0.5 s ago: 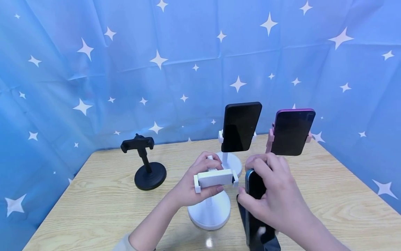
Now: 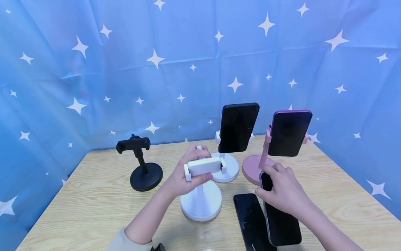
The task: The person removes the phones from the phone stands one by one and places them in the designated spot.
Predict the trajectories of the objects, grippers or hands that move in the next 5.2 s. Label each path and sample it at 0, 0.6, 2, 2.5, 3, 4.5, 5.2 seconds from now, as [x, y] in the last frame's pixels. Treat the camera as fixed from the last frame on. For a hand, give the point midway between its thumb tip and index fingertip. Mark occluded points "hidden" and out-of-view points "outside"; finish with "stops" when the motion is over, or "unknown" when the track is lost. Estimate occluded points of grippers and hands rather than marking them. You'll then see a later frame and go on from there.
white phone stand: [202, 183] [186, 157] [180, 158] stops
black phone with pale gold edge: [280, 211] [284, 218] stops
left hand: [217, 167] [198, 138] [191, 136] [189, 137] [189, 137] [185, 137] [221, 146]
right hand: [264, 180] [268, 193] [264, 200] [264, 199] [265, 199] [265, 199] [249, 151]

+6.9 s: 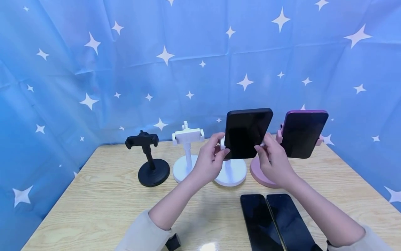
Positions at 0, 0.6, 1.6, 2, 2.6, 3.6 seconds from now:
white phone stand: [230, 162] [227, 188] [221, 208] [221, 208] [216, 209] [215, 210]
phone in black case: [247, 134] [250, 154] [243, 177] [244, 177] [242, 177] [236, 178]
left hand: [234, 143] [232, 167] [226, 188] [226, 189] [237, 178] [236, 189]
right hand: [262, 148] [262, 167] unknown

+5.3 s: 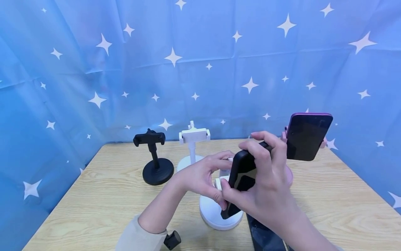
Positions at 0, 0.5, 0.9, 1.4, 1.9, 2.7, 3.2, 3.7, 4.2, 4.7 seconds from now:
white phone stand: [221, 199] [222, 195] [224, 194] [226, 194] [227, 185] [236, 159] [232, 156] stops
phone in black case: [243, 179] [252, 184] [260, 188] [272, 194] [302, 219] [325, 227] stops
left hand: [242, 191] [244, 187] [245, 183] [244, 180] [246, 168] [255, 145] [253, 138] [252, 136] stops

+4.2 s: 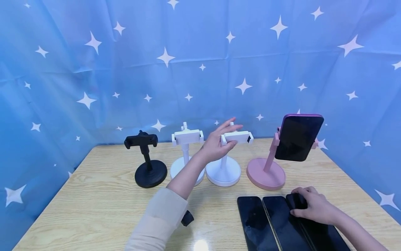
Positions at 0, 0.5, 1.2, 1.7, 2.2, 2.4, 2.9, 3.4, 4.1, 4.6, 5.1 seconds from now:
pink phone stand: [270, 158] [270, 158] [270, 158] [270, 158] [270, 158] [270, 158] [275, 171] [275, 169] [272, 166] [263, 180] [228, 192]
purple-edged phone: [298, 138] [298, 138] [298, 138] [298, 138] [298, 138] [298, 138] [300, 138] [299, 139] [296, 139] [286, 152] [256, 163]
left hand: [245, 135] [245, 134] [242, 135] [248, 160] [275, 157] [278, 150] [284, 140] [285, 140] [280, 141] [270, 155] [239, 171]
right hand: [296, 202] [297, 201] [299, 201] [310, 177] [316, 153] [317, 148] [315, 143] [316, 144] [315, 144] [309, 159] [275, 168]

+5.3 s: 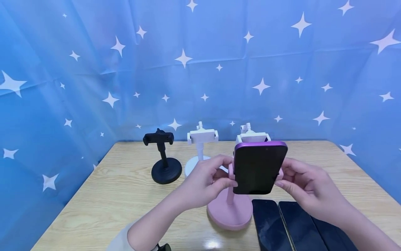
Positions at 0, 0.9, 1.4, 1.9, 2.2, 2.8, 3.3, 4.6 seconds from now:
pink phone stand: [231, 195] [225, 206] [227, 210] [222, 211] [221, 211] [221, 209] [221, 209] [226, 201]
purple-edged phone: [258, 168] [250, 186] [248, 185] [244, 181] [241, 181] [238, 181] [238, 181] hidden
left hand: [241, 174] [235, 190] [249, 184] [248, 184] [248, 185] [241, 191] [243, 191] [248, 196]
right hand: [278, 174] [271, 189] [261, 190] [229, 167] [234, 167] stops

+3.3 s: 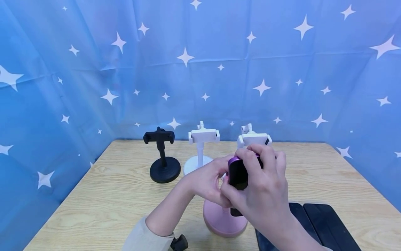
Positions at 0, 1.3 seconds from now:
pink phone stand: [224, 210] [229, 202]

